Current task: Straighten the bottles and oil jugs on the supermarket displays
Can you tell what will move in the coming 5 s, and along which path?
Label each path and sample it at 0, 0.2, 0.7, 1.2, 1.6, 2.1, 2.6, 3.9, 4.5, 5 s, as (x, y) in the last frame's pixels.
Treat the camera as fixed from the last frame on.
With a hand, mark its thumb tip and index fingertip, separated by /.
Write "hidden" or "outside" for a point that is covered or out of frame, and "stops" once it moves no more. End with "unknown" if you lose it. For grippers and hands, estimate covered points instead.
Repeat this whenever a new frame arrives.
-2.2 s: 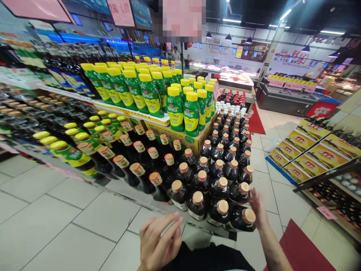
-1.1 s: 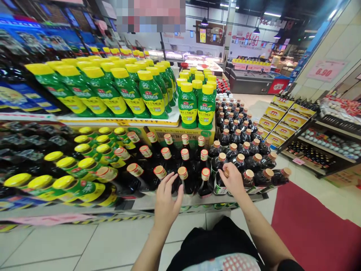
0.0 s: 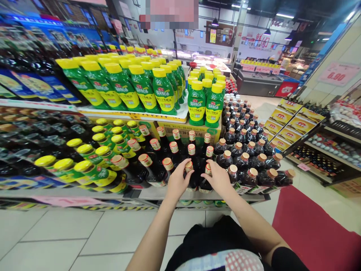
dark sauce bottle with red-rimmed gold cap: (173, 175) (173, 175) (173, 175) (173, 175) (173, 175) (173, 177) (171, 180) (165, 178) (162, 177) (162, 177)
dark sauce bottle with red-rimmed gold cap: (155, 173) (155, 173) (155, 173) (155, 173) (155, 173) (155, 173) (155, 173) (155, 173) (144, 174) (149, 174)
left hand: (192, 170)/(190, 160) (193, 170)/(190, 160) (193, 172)/(190, 162) (189, 170)/(188, 159) (173, 163)/(164, 164) (172, 169)/(167, 164) (168, 172)/(161, 169) (162, 172)/(163, 163) (134, 160)/(135, 153) (143, 163)/(138, 158)
right hand: (202, 173)/(207, 165) (205, 173)/(207, 167) (206, 171)/(207, 164) (206, 172)/(207, 165) (207, 171)/(208, 164) (207, 169)/(208, 163) (202, 170)/(204, 164) (195, 173)/(199, 166) stops

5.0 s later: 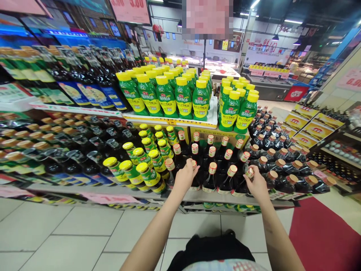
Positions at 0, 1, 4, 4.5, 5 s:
dark sauce bottle with red-rimmed gold cap: (242, 184) (237, 187) (179, 182) stops
dark sauce bottle with red-rimmed gold cap: (172, 174) (178, 177) (165, 175) stops
left hand: (198, 167)/(191, 162) (176, 167)/(170, 161) (75, 224)/(84, 215) (83, 176)/(88, 169) (126, 171)/(121, 165)

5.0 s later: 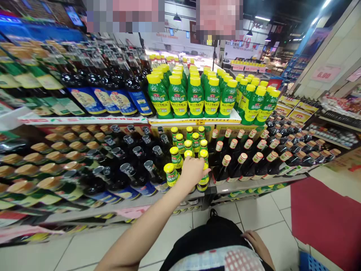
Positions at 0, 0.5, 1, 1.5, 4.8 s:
left hand: (209, 170)/(200, 166) (207, 172)/(207, 164) (204, 167)/(197, 162) (193, 170)/(189, 166) (194, 171)/(188, 164)

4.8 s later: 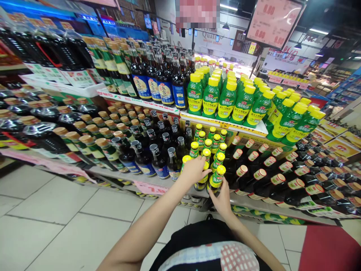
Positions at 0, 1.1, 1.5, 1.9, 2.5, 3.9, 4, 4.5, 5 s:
small green-label jar with yellow lid: (186, 166) (186, 166) (186, 166) (187, 174) (187, 173) (188, 168) stops
left hand: (209, 171)/(205, 163) (205, 171)/(207, 163) (207, 172)/(207, 161) (191, 165)/(191, 155) (191, 168)/(191, 157) (174, 197)/(174, 190) (168, 200)/(168, 194) (146, 181)/(148, 176) (87, 190)/(98, 186)

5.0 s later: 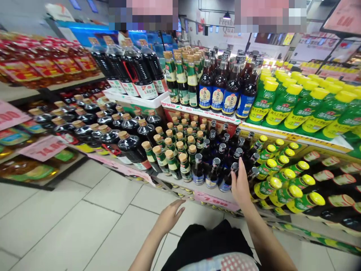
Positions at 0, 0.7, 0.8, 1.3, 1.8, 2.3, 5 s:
left hand: (182, 208)/(185, 203) (167, 199)/(173, 196) (165, 200)/(171, 196) (163, 204)/(168, 202) (172, 171)/(177, 166) (201, 161)/(194, 157) (199, 166)/(202, 154)
right hand: (234, 173)/(240, 158) (221, 166)/(232, 162) (221, 164)/(228, 168) (221, 171)/(229, 173) (222, 171)/(230, 172) (224, 172)/(231, 174) (227, 172)/(236, 171)

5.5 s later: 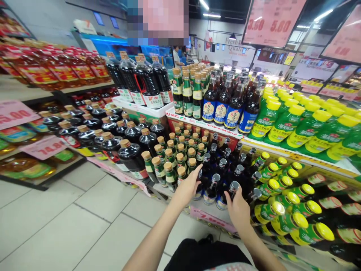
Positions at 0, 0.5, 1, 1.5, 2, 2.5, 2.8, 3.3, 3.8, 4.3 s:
dark blue-label bottle with silver cap: (224, 197) (223, 194) (215, 192) (212, 193) stops
slim green-label bottle with tan cap: (171, 177) (171, 177) (171, 177) (166, 178) (163, 176) (155, 175) stops
left hand: (198, 182)/(201, 166) (143, 176)/(140, 167) (152, 168)/(166, 163) (162, 167)/(158, 165) (154, 168)/(160, 166) (149, 167)/(155, 162) (143, 162)/(146, 157) (135, 153)/(141, 147) (132, 156)/(139, 152) (135, 157)/(132, 154)

